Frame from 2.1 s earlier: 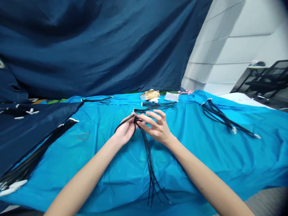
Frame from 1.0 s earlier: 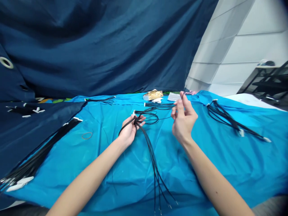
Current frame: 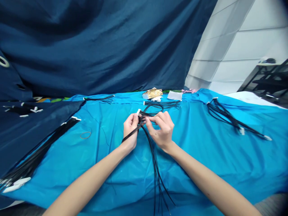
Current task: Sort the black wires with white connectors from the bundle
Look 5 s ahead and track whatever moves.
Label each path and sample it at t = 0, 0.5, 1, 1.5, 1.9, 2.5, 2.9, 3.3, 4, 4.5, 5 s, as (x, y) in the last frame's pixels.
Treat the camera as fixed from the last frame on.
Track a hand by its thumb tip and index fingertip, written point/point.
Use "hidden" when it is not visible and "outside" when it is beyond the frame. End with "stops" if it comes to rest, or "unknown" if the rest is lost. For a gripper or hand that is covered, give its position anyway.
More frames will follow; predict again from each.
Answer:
black wire bundle with white connector: (140, 120) (141, 121) (142, 121) (133, 116) (135, 116) (137, 116) (138, 116) (138, 116) (139, 118) (140, 118) (138, 118)
left hand: (139, 113)/(142, 117) (138, 114)/(142, 117) (141, 115)/(144, 118) (131, 110)/(133, 110) (133, 112)/(135, 112) (136, 112)/(140, 111) (136, 113)/(143, 109) (138, 114)/(144, 111) (137, 113)/(141, 111) (139, 115)/(141, 113) (136, 114)/(137, 113)
right hand: (147, 119)/(147, 122) (147, 118)/(146, 123) (146, 118)/(146, 122) (154, 113)/(152, 103) (151, 118)/(144, 115) (142, 128)/(139, 124) (142, 132)/(137, 131) (141, 136)/(134, 135) (146, 123)/(140, 122) (145, 123)/(140, 122) (146, 119)/(142, 118)

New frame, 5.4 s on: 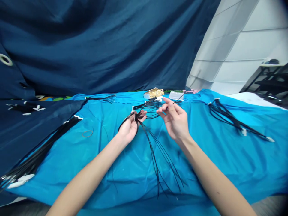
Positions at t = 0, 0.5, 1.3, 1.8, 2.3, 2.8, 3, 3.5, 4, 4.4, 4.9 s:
black wire bundle with white connector: (137, 118) (137, 118) (142, 119) (142, 119) (144, 119) (146, 121) (145, 121) (141, 119) stops
left hand: (135, 113)/(137, 113) (134, 113)/(137, 114) (142, 114)/(142, 117) (142, 113)/(143, 116) (144, 114)/(145, 117) (146, 116)/(147, 120) (146, 115)/(147, 117) (142, 114)/(143, 116) (143, 115)/(143, 117) (141, 115)/(143, 116) (140, 113)/(143, 116)
right hand: (169, 103)/(163, 99) (150, 117)/(148, 117) (147, 118)/(147, 120) (147, 119)/(146, 119) (148, 119)/(147, 120) (148, 119)/(147, 121) (148, 118)/(146, 117) (144, 125)/(140, 126) (144, 127)/(144, 128) (147, 120)/(145, 119) (161, 110)/(159, 107)

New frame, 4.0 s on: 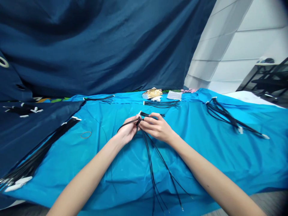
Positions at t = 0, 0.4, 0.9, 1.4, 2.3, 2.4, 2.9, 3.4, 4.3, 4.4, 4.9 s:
black wire bundle with white connector: (139, 120) (139, 120) (139, 120) (136, 118) (141, 119) (142, 119) (140, 118) (134, 114) stops
left hand: (141, 115)/(141, 117) (139, 115)/(141, 116) (138, 113)/(141, 116) (135, 110)/(138, 114) (139, 112)/(142, 115) (141, 113)/(144, 116) (139, 111)/(141, 114) (131, 109)/(133, 110) (134, 110)/(136, 111) (134, 111)/(136, 112) (132, 110)/(135, 110)
right hand: (142, 127)/(142, 128) (145, 120)/(143, 119) (159, 110)/(156, 107) (148, 117)/(150, 122) (147, 118)/(145, 119) (147, 119)/(145, 119) (147, 118)/(145, 112) (154, 112)/(155, 103) (142, 126)/(139, 127) (142, 126)/(138, 127) (146, 122)/(139, 119)

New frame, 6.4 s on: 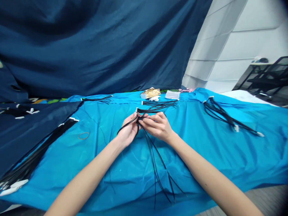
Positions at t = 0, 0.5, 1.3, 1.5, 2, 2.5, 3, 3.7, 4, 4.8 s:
black wire bundle with white connector: (138, 119) (138, 119) (139, 119) (138, 119) (139, 119) (136, 119) (133, 118) (126, 115) (130, 115) (130, 114)
left hand: (140, 114)/(141, 116) (138, 114)/(140, 115) (139, 115)/(141, 116) (139, 115)/(140, 116) (138, 114)/(140, 114) (134, 114)/(136, 114) (130, 114)/(131, 114) (125, 112)/(125, 111) (128, 111)/(129, 111) (128, 110)/(130, 110)
right hand: (143, 124)/(140, 123) (143, 123)/(141, 123) (144, 123)/(141, 123) (144, 123)/(141, 123) (142, 123)/(140, 120) (154, 110)/(149, 110) (183, 96)/(179, 102) (213, 89)/(192, 96) (174, 99)/(174, 92) (202, 95)/(211, 93)

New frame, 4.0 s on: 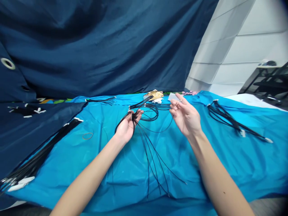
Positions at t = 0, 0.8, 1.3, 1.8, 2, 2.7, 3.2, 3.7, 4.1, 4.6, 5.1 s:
black wire bundle with white connector: (134, 117) (133, 116) (136, 120) (143, 122) (143, 122) (144, 122) (144, 122) (144, 122) (145, 122) stops
left hand: (131, 113)/(133, 113) (132, 112)/(134, 112) (135, 114)/(138, 116) (143, 117)/(145, 118) (143, 116)/(146, 119) (143, 116)/(146, 119) (143, 116)/(146, 119) (143, 116)/(145, 119) (144, 117)/(146, 122) (144, 117)/(147, 118) (145, 118)/(147, 121)
right hand: (177, 102)/(177, 94) (207, 98)/(215, 97) (146, 125)/(142, 125) (148, 120)/(144, 121) (148, 120)/(145, 120) (148, 121)/(146, 120) (148, 121)/(146, 121) (148, 122)/(145, 119) (149, 123)/(146, 120) stops

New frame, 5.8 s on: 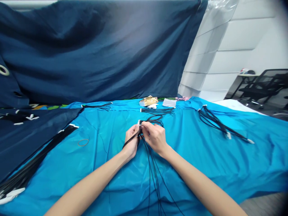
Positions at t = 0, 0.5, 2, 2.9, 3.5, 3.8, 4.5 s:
left hand: (141, 125)/(143, 128) (140, 124)/(141, 124) (138, 124)/(138, 125) (137, 121)/(138, 124) stops
right hand: (143, 127)/(140, 126) (144, 126)/(142, 122) (140, 135)/(139, 137) (169, 111)/(168, 104) (147, 127)/(147, 128) stops

